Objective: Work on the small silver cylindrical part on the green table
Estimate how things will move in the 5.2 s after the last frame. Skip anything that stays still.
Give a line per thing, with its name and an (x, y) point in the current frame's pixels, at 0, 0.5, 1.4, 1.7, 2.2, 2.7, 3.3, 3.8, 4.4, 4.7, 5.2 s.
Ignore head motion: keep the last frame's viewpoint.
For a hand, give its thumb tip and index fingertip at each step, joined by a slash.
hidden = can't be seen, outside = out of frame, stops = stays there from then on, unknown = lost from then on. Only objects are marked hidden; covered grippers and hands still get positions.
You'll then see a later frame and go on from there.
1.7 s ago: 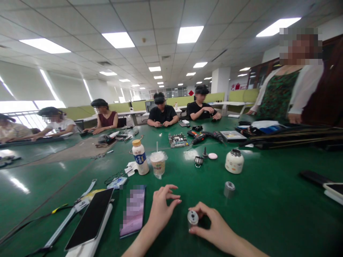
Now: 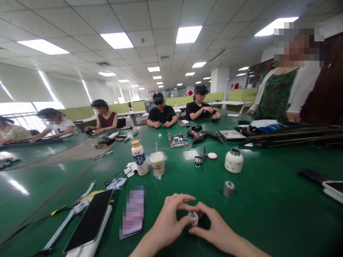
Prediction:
left hand: (193, 219)/(194, 200) (179, 204)/(179, 195) (187, 219)/(194, 200) (190, 218)/(195, 198) (179, 199)/(177, 188) (185, 204)/(185, 191) (193, 216)/(193, 202) (188, 216)/(189, 198) (180, 201)/(181, 193) (178, 207)/(180, 193) (193, 214)/(192, 198)

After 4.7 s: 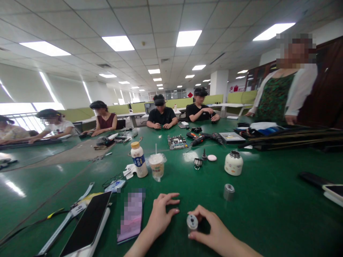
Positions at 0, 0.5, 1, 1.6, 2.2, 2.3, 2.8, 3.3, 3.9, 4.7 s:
left hand: (177, 211)/(179, 196) (192, 218)/(191, 202) (193, 225)/(189, 204) (191, 222)/(195, 205) (179, 210)/(179, 201) (179, 210)/(179, 200) (195, 223)/(194, 213) (188, 223)/(195, 206) (190, 224)/(195, 205) (179, 210)/(180, 200)

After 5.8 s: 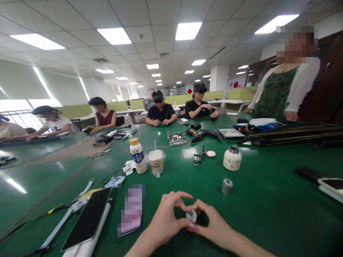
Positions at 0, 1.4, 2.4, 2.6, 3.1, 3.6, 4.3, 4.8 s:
left hand: (193, 227)/(192, 199) (193, 213)/(191, 200) (189, 214)/(194, 200) (188, 213)/(195, 204) (175, 201)/(177, 193) (190, 210)/(189, 199) (189, 218)/(194, 202) (191, 214)/(193, 199)

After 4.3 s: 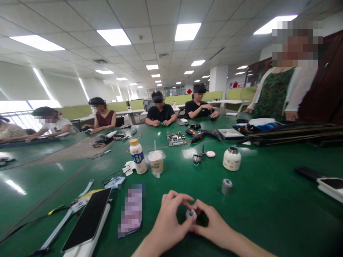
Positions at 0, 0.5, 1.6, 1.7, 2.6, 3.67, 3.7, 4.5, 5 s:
tiny dark screw: hidden hidden hidden hidden (191, 213) (196, 197) (196, 198) (193, 207) (190, 213)
left hand: (188, 218)/(193, 202) (190, 214)/(192, 199) (190, 213)/(191, 201) (191, 215)/(190, 201) (193, 223)/(188, 196) (196, 227)/(188, 207) (196, 227)/(188, 207) (195, 227)/(191, 214) (197, 228)/(190, 215)
right hand: (189, 228)/(191, 217) (189, 229)/(192, 219) (189, 229)/(191, 217) (188, 229)/(190, 217) (197, 228)/(190, 213) (200, 200)/(202, 202) (201, 200)/(202, 202) (191, 213)/(194, 218) (195, 202)/(196, 199)

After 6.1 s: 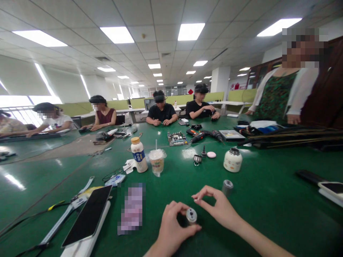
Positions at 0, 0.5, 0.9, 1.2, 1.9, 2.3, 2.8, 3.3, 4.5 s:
tiny dark screw: (192, 196) (194, 193) (196, 191) (198, 189) (191, 211) (194, 205) (196, 200) (198, 195) hidden
right hand: (196, 199)/(199, 201) (193, 210)/(193, 206) (192, 213)/(192, 208) (200, 191)/(202, 188) (192, 207)/(193, 207) (192, 213)/(191, 216) (193, 214)/(191, 210) (200, 195)/(201, 194) (192, 212)/(190, 211)

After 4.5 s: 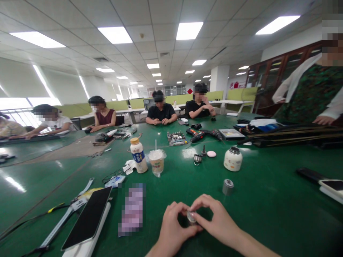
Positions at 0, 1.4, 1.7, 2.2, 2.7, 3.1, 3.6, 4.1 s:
tiny dark screw: hidden hidden (192, 213) (194, 195) (198, 194) (196, 201) (192, 212) hidden
left hand: (198, 227)/(192, 216) (199, 228)/(192, 216) (201, 229)/(192, 216) (201, 230)/(192, 216) (201, 229)/(193, 216) (200, 230)/(192, 217) (195, 218)/(193, 209) (188, 204)/(190, 202)
right hand: (193, 214)/(191, 213) (194, 214)/(194, 219) (197, 202)/(196, 197) (197, 196)/(197, 197) (199, 196)/(199, 196) (192, 212)/(192, 214) (202, 200)/(213, 221) (200, 199)/(200, 210)

